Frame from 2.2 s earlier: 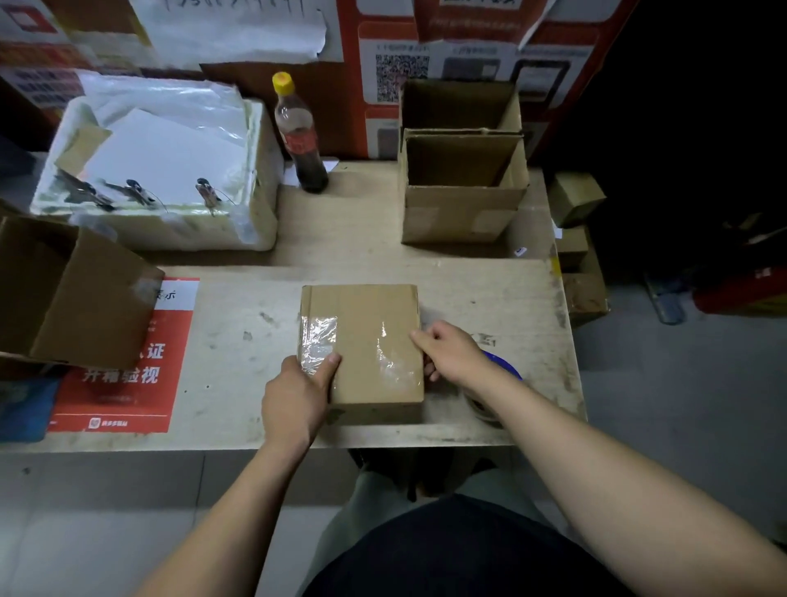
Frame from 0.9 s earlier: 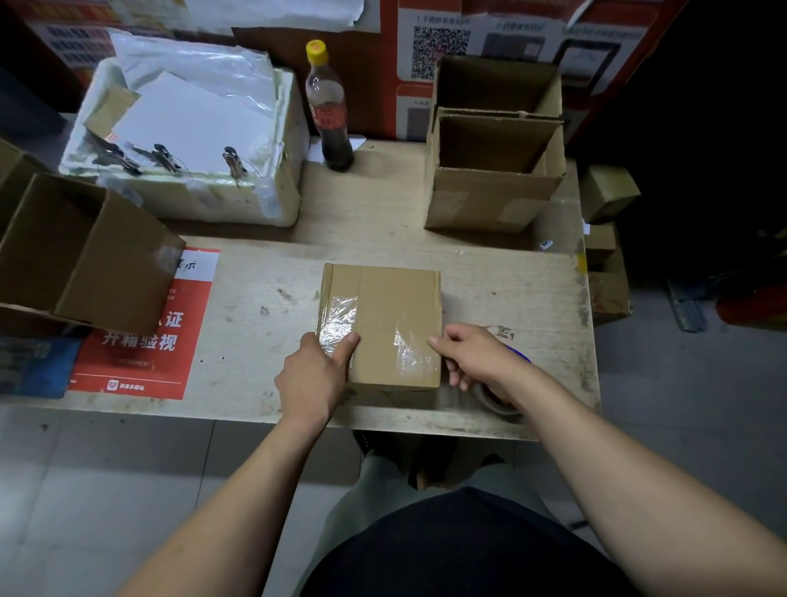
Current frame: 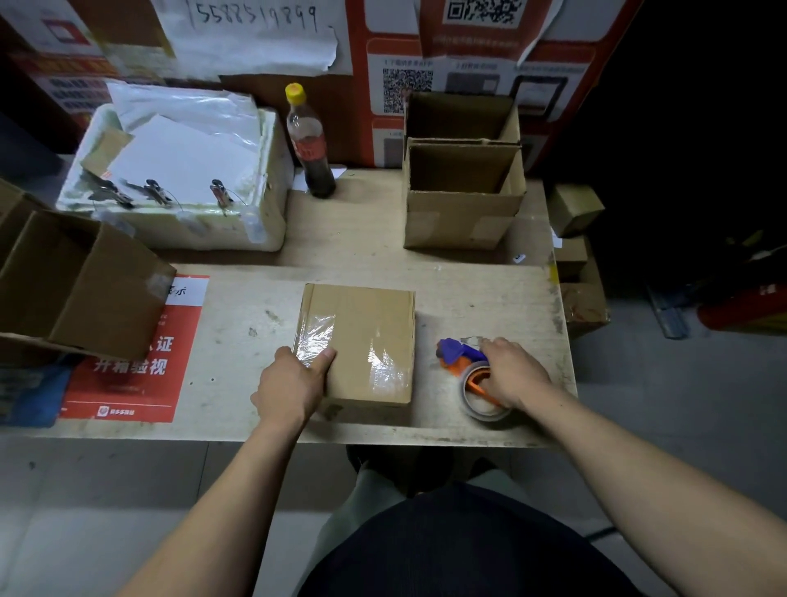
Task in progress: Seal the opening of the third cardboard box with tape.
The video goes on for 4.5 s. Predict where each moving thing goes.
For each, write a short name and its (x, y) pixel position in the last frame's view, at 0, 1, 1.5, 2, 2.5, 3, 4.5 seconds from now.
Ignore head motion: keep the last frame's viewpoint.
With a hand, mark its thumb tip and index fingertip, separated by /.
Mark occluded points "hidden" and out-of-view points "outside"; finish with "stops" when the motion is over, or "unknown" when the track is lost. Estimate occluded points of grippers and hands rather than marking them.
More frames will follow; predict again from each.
blue and orange tape dispenser: (480, 378) (471, 340) (488, 377) (500, 367) stops
left hand: (327, 345)/(298, 366) (390, 309)/(392, 326) (413, 289)/(411, 299) (383, 302)/(380, 313) (394, 321)/(375, 333) (391, 318)/(346, 324) (363, 325)/(347, 316)
right hand: (483, 377)/(480, 346) (489, 358)/(472, 303) (498, 373)/(484, 338) (417, 342)/(428, 342) (435, 328)/(438, 338) (425, 318)/(426, 342) (407, 317)/(413, 335)

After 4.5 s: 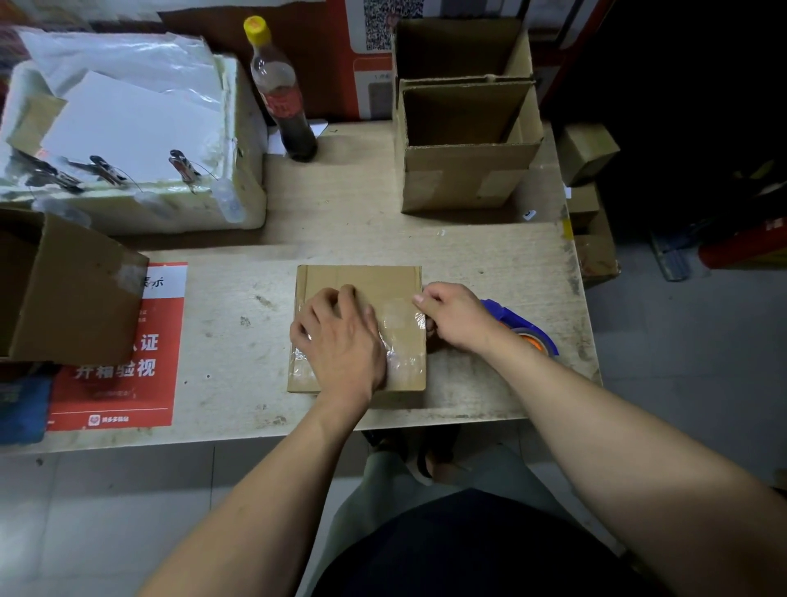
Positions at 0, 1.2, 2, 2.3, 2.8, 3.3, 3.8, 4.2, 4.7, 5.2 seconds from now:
blue and orange tape dispenser: (521, 334) (509, 345) (519, 337) (508, 330) (527, 364) stops
left hand: (368, 308)/(348, 299) (433, 303)/(434, 327) (421, 299)/(425, 320) (457, 305)/(450, 320) (439, 295)/(438, 309) (393, 317)/(391, 328) (404, 331)/(385, 343) (403, 331)/(379, 345) (402, 331)/(378, 341) (370, 328)/(358, 333)
right hand: (415, 295)/(424, 314) (505, 348)/(517, 278) (512, 342)/(506, 282) (520, 333)/(496, 294) (500, 287)/(485, 267) (439, 340)/(452, 340) (440, 334)/(449, 349) (434, 328)/(436, 350) (426, 326)/(413, 337) (411, 338)/(421, 363)

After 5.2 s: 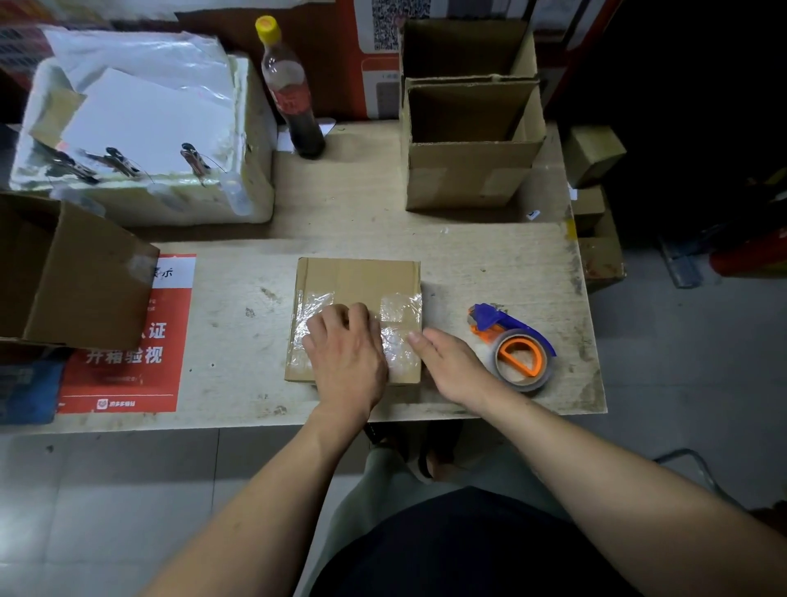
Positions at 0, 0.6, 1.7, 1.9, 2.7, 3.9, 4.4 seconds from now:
small taped brown cardboard box: (355, 320) (354, 322) (348, 304) stops
blue and orange tape dispenser: (514, 348) (514, 348) (510, 348) (510, 347) (478, 326) (523, 355) (523, 355)
left hand: (371, 321)/(359, 325) (388, 314)/(363, 324) (384, 316)/(367, 306) (393, 311)/(376, 295) (404, 297)/(405, 318) (383, 331)/(374, 344) (380, 337)/(363, 354)
right hand: (411, 331)/(420, 357) (400, 327)/(425, 347) (522, 345)/(518, 321) (509, 344)/(522, 325) (495, 341)/(477, 287) (434, 348)/(438, 348) (424, 333)/(420, 351)

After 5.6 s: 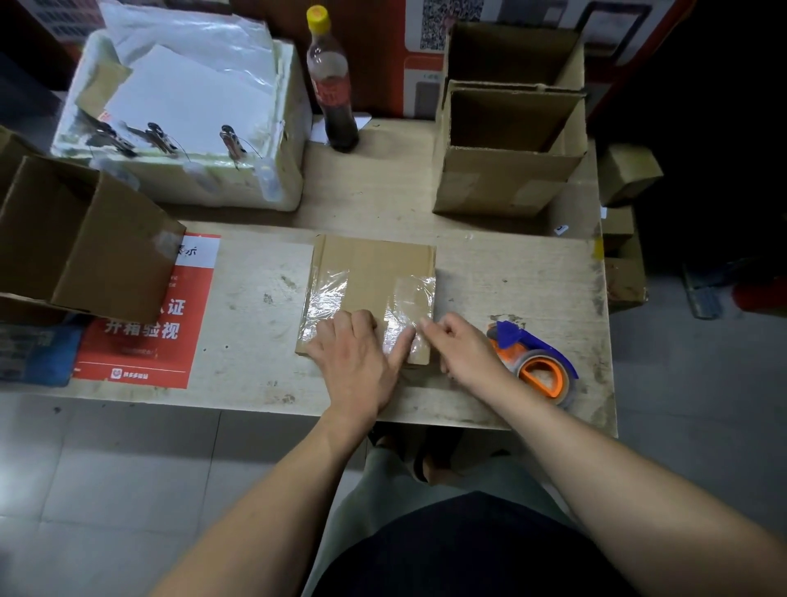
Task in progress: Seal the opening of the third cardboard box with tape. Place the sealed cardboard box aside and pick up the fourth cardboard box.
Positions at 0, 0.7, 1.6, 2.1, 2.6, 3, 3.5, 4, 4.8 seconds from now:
small taped brown cardboard box: (369, 299) (369, 300) (399, 249) (425, 275) (492, 220) (502, 222) (516, 220) stops
small brown cardboard box: (90, 239) (90, 239) (90, 239) (90, 239) (90, 239) (90, 239) (90, 239) (90, 239) (110, 282)
left hand: (402, 327)/(369, 335) (377, 323)/(367, 332) (332, 301)/(324, 285) (375, 319)/(371, 281) (444, 258)/(436, 235) (448, 262)/(443, 239) (411, 308)/(397, 274) (204, 381)/(189, 358) (70, 322)/outside
right hand: (420, 318)/(436, 346) (418, 280)/(429, 297) (453, 279)/(455, 259) (467, 315)/(481, 275) (538, 257)/(550, 227) (542, 270)/(557, 235) (520, 316)/(519, 284) (292, 321)/(278, 287) (48, 274)/(53, 267)

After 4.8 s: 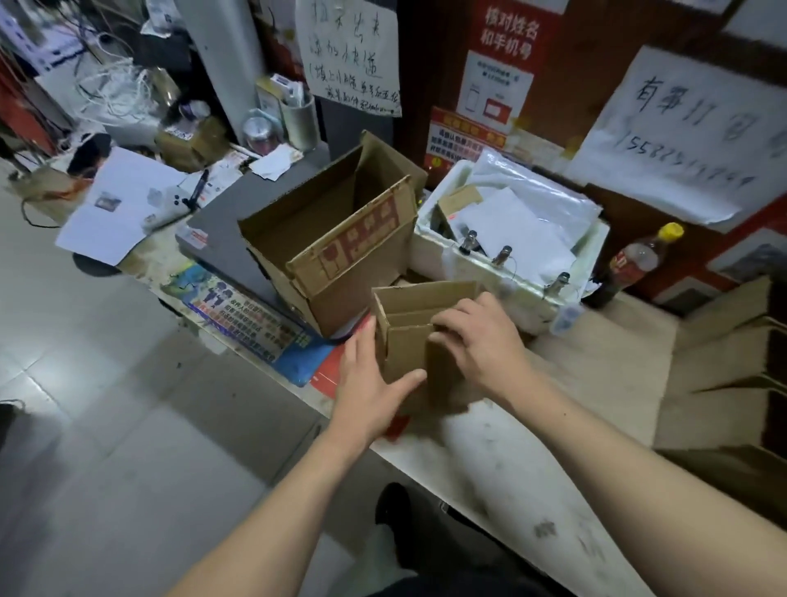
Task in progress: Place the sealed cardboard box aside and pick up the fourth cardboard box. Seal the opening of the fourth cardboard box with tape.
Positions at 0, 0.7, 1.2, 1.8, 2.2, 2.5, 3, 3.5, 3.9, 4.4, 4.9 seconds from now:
small brown cardboard box: (425, 342) (637, 482) (638, 505) (625, 514) (631, 522) (619, 527) (613, 480) (563, 466) (563, 465) (563, 467) (569, 459)
left hand: (421, 371)/(373, 315) (635, 475)/(618, 412) (601, 465)/(607, 483) (579, 470)/(570, 462) (591, 477)/(564, 461) (533, 468)/(545, 453) (576, 433)/(554, 440) (548, 434)/(512, 428) (544, 434)/(509, 427) (545, 432)/(512, 426) (550, 425)/(511, 421)
right hand: (433, 333)/(435, 328) (768, 502)/(768, 474) (757, 544)/(737, 535) (695, 542)/(718, 555) (724, 556)/(715, 540) outside/(713, 536) (684, 529)/(658, 515) (613, 510)/(619, 505) (617, 482)/(632, 500) (627, 462)/(631, 488) (631, 475)/(620, 496)

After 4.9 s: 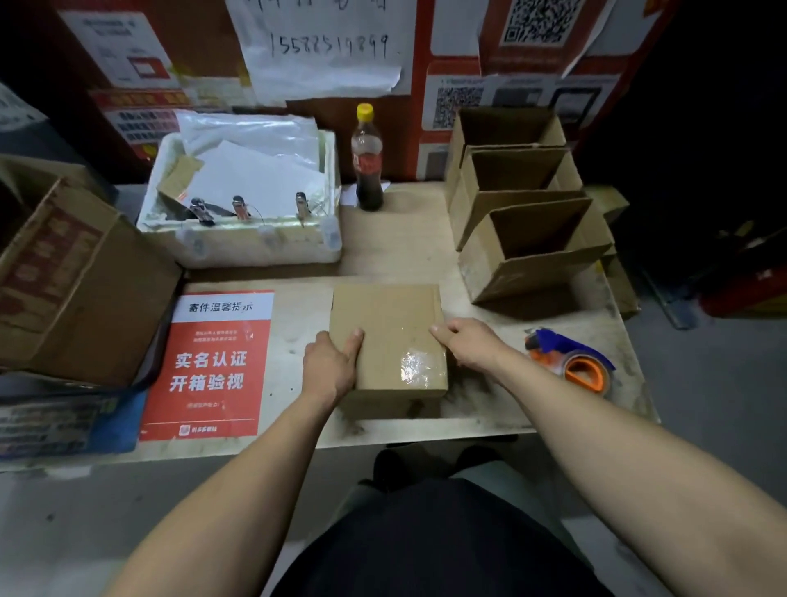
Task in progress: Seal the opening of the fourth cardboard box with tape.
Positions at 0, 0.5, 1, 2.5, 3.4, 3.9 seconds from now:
small brown cardboard box: (387, 343) (388, 341) (387, 342) (371, 356) (376, 351) (376, 351)
blue and orange tape dispenser: (574, 362) (574, 362) (574, 362) (479, 376) (479, 357) (487, 346)
left hand: (356, 328)/(335, 345) (357, 328)/(335, 344) (356, 328)/(335, 342) (342, 341)/(320, 355) (430, 338)/(431, 349) (455, 323)/(449, 330)
right hand: (430, 324)/(436, 345) (433, 320)/(440, 338) (429, 307)/(433, 321) (471, 375)/(489, 362) (495, 380)/(478, 326) (496, 355)/(477, 315)

